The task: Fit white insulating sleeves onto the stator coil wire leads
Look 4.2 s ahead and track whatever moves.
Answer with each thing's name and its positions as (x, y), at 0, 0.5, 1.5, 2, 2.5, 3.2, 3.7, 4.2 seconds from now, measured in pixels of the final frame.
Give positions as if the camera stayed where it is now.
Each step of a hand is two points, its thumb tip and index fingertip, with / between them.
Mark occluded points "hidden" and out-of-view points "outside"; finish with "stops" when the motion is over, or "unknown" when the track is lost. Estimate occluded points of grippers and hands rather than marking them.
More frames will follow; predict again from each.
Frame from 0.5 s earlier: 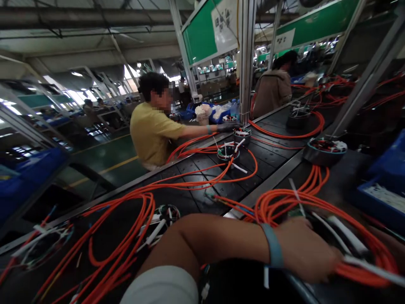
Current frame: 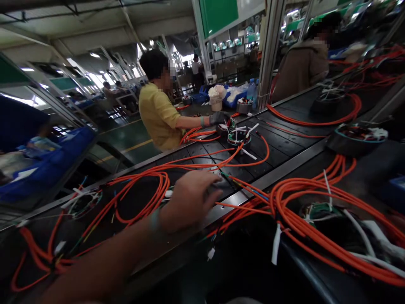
stator with coiled orange cables: (335, 232) (335, 232) (361, 235) (398, 249) outside outside hidden outside
stator with looped orange cables: (185, 186) (178, 205) (163, 193) (190, 186) stops
left hand: (224, 199)/(224, 185) (187, 210)/(184, 190) (182, 191)/(184, 178) (356, 210)/(352, 188) (357, 203)/(352, 204) outside (256, 179)/(290, 162) unknown

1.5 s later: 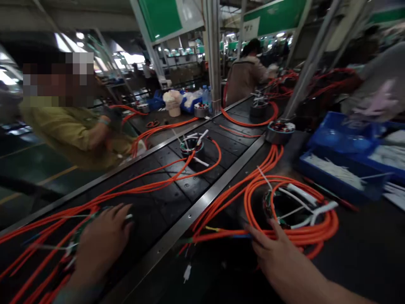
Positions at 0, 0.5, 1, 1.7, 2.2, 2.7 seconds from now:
stator with coiled orange cables: (291, 211) (310, 215) (314, 210) (352, 213) outside (359, 242)
stator with looped orange cables: (101, 235) (132, 218) stops
left hand: (134, 220)/(137, 203) (287, 190)/(283, 172) (288, 183)/(286, 184) (347, 165)/(364, 163) (206, 189)/(234, 164) unknown
right hand: (257, 264)/(252, 260) (376, 271)/(355, 251) (372, 293)/(349, 277) (357, 279)/(335, 259) (348, 218)/(325, 194) (327, 225)/(317, 220)

